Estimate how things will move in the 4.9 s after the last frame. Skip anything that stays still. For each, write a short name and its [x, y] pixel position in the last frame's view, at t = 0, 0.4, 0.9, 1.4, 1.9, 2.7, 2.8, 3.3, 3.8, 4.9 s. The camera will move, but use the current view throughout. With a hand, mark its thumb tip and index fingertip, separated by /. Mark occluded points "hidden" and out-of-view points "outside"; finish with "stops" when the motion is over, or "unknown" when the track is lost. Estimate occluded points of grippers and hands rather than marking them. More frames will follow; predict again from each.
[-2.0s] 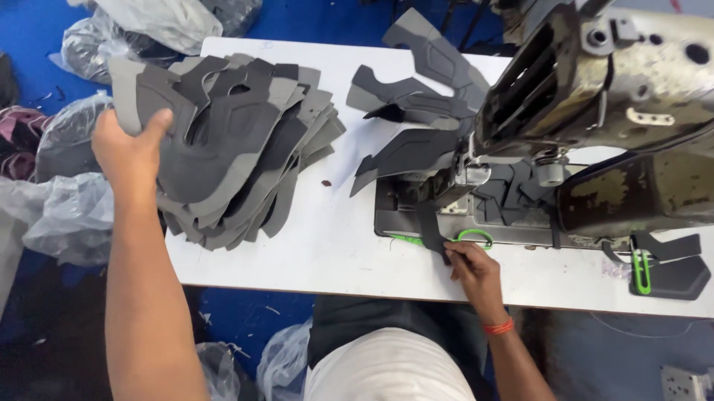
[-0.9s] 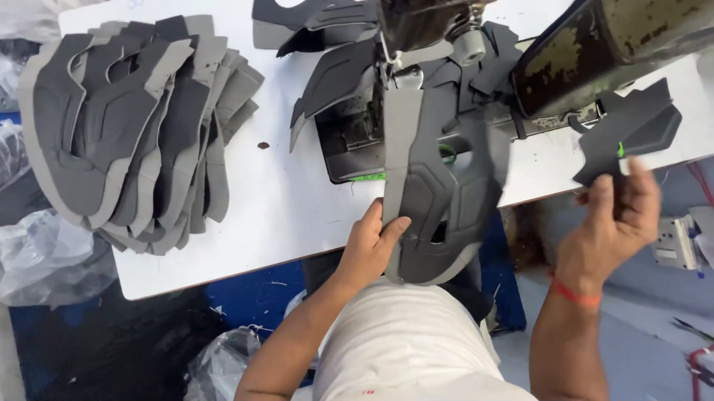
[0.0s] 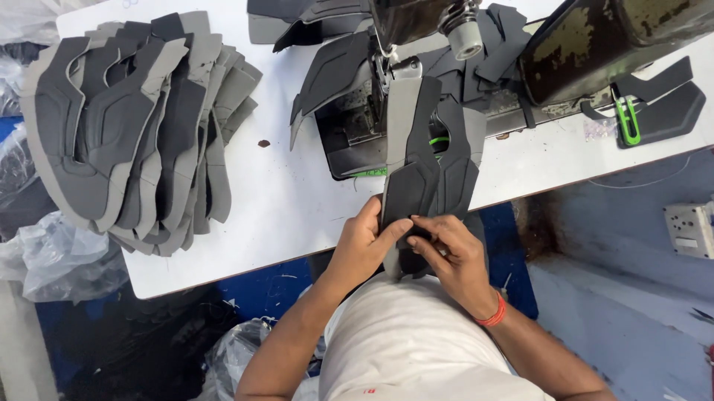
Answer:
grey and black shoe upper: [433, 178] [430, 177] [384, 193] [383, 195] [384, 195] [411, 185] stops
dark angular overlay strip: [399, 206] [399, 205] [330, 206] [332, 206] [333, 211] [339, 204] stops
left hand: [406, 221]/[403, 209] [403, 229]/[394, 217] [353, 226]/[347, 204] [355, 227]/[348, 213] [371, 236]/[370, 230] [393, 227]/[389, 218] [393, 227]/[388, 219] [392, 225]/[389, 216] [391, 221]/[388, 209] [392, 222]/[387, 207]
right hand: [412, 243]/[413, 219] [411, 242]/[409, 220] [416, 234]/[394, 201] [392, 238]/[391, 209] [390, 242]/[392, 213] [460, 218]/[479, 173] [460, 215]/[478, 171] [458, 215]/[476, 171] [455, 215]/[474, 176] [453, 214]/[473, 178]

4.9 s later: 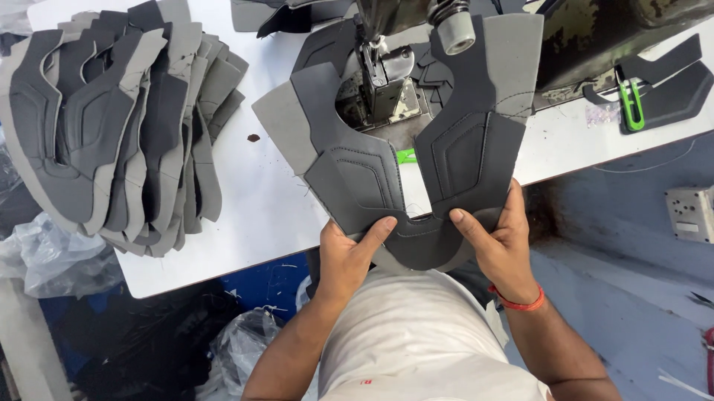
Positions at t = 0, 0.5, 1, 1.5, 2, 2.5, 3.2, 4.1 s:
grey and black shoe upper: [407, 178] [407, 180] [399, 177] [401, 175] [420, 179] [426, 175] [425, 175] [420, 167]
dark angular overlay strip: [338, 198] [343, 200] [351, 203] [358, 205] [390, 210] [394, 201] [393, 198] [388, 190]
left hand: [391, 221]/[387, 206] [392, 221]/[390, 209] [398, 225]/[394, 210] [404, 231]/[402, 217] [420, 243]/[414, 222] [407, 200]/[398, 181] [402, 196]/[392, 191] [383, 163]/[371, 181]
right hand: [455, 212]/[477, 174] [471, 199]/[491, 157] [440, 211]/[439, 172] [425, 231]/[422, 199] [444, 245]/[464, 180] [450, 240]/[471, 175] [447, 237]/[467, 172] [443, 230]/[460, 166]

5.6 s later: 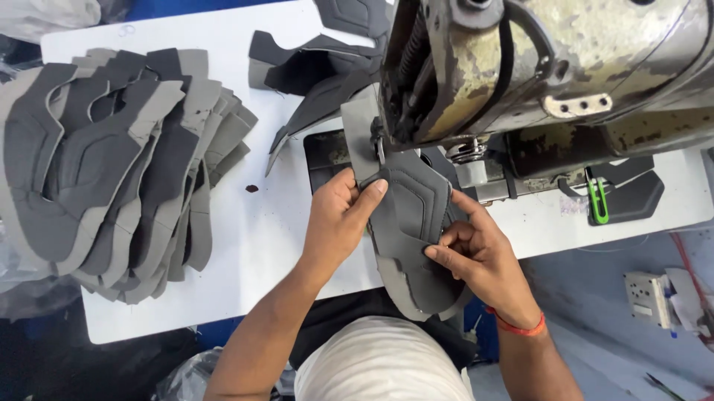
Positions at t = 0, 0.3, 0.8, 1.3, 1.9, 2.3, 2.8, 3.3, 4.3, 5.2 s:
grey and black shoe upper: [409, 206] [412, 206] [407, 206] [409, 203] [402, 189] [397, 190] [394, 177] [392, 170] [364, 183] [355, 184]
dark angular overlay strip: [387, 212] [387, 212] [383, 212] [386, 208] [375, 190] [372, 194] [370, 178] [368, 158] [367, 175] [378, 176]
left hand: [383, 184]/[384, 188] [393, 188]/[373, 181] [384, 191]/[366, 145] [385, 185]/[371, 157] [387, 192]/[347, 153] [379, 216]/[350, 164] [372, 195]/[347, 152] [368, 170]/[344, 130] [361, 148]/[365, 131] [374, 190]/[356, 118]
right hand: [433, 252]/[449, 193] [434, 248]/[450, 190] [431, 248]/[446, 188] [431, 240]/[443, 186] [423, 219]/[434, 171] [419, 217]/[431, 204] [412, 199]/[429, 199] [406, 183]/[424, 188] [386, 188]/[403, 179] [408, 178]/[410, 168]

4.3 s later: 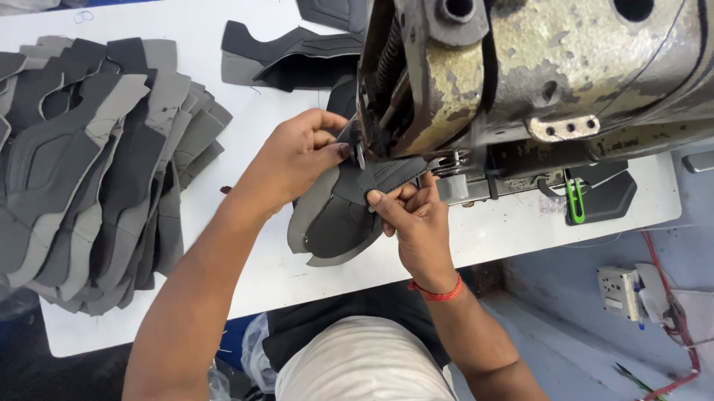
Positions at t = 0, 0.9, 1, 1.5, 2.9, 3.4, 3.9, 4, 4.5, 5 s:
grey and black shoe upper: [351, 189] [338, 190] [339, 188] [339, 191] [342, 178] [351, 178] [373, 189] [376, 187] [379, 185] [355, 145]
left hand: [348, 154]/[353, 134] [363, 199]/[343, 121] [362, 200]/[342, 124] [360, 187]/[353, 144] [354, 167]/[360, 101] [355, 167]/[356, 99] [348, 165]/[343, 82] [350, 167]/[347, 80] [349, 158]/[355, 94] [361, 192]/[333, 136]
right hand: [375, 194]/[392, 184] [397, 184]/[400, 173] [383, 196]/[388, 169] [379, 195]/[380, 172] [401, 154]/[399, 162] [363, 235]/[344, 249] [370, 226]/[368, 213] [366, 227]/[365, 216] [363, 229]/[362, 221] [436, 198]/[449, 173]

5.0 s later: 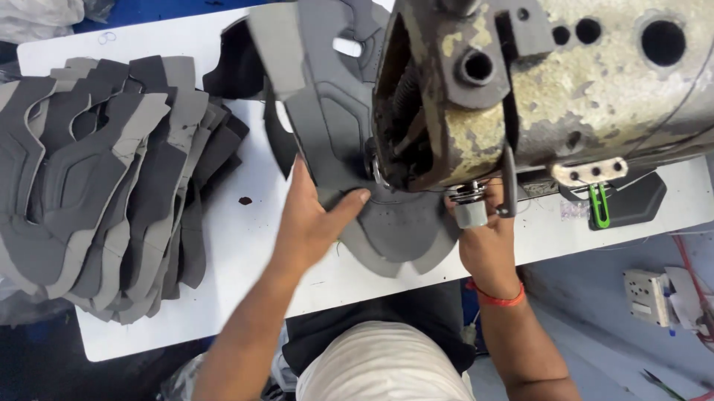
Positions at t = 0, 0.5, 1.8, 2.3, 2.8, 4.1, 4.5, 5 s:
grey and black shoe upper: [363, 156] [351, 156] [338, 173] [338, 173] [338, 173] [320, 171] [318, 176] [308, 147]
green-handled scissors: [401, 240] [401, 240] [393, 245] [374, 299] [314, 279] [384, 235] stops
grey and black shoe upper: [240, 72] [240, 72] [212, 113] [121, 190] [174, 201] [303, 63] stops
left hand: [369, 199]/[340, 142] [365, 190]/[328, 133] [215, 57]/[196, 28] [107, 214]/[34, 171] [197, 253]/[145, 221] [351, 194]/[356, 192] [350, 197]/[360, 205] [350, 166]/[361, 175]
right hand: [447, 203]/[460, 177] [415, 214]/[429, 183] [417, 266]/[420, 243] [397, 348]/[397, 318] [336, 340]/[329, 325] [431, 223]/[436, 182] [420, 213]/[423, 201] [428, 175]/[424, 181]

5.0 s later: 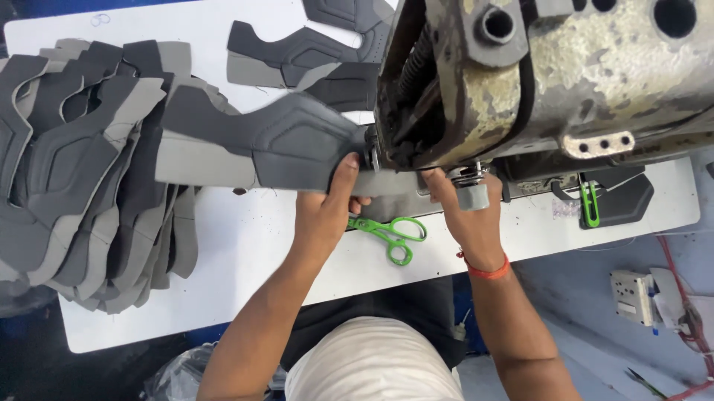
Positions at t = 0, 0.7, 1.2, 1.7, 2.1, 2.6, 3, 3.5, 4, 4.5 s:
grey and black shoe upper: [312, 139] [291, 142] [333, 118] stops
dark angular overlay strip: hidden hidden hidden hidden hidden hidden [494, 151] [473, 208] [368, 269] [371, 230]
left hand: [354, 159]/[365, 169] [351, 151]/[350, 142] [361, 279]/[354, 275] [366, 264]/[355, 269] [365, 266]/[354, 271] [366, 270]/[355, 275] [364, 271]/[353, 275] [414, 273]/[410, 260] [369, 269]/[374, 254] outside
right hand: [432, 171]/[427, 177] [418, 192]/[420, 177] [482, 102]/[481, 91] [464, 68]/[464, 55] [469, 71]/[473, 58] [474, 135]/[465, 111] [486, 150]/[487, 135] [471, 226]/[475, 211] [378, 300]/[374, 268] [373, 233]/[375, 227]

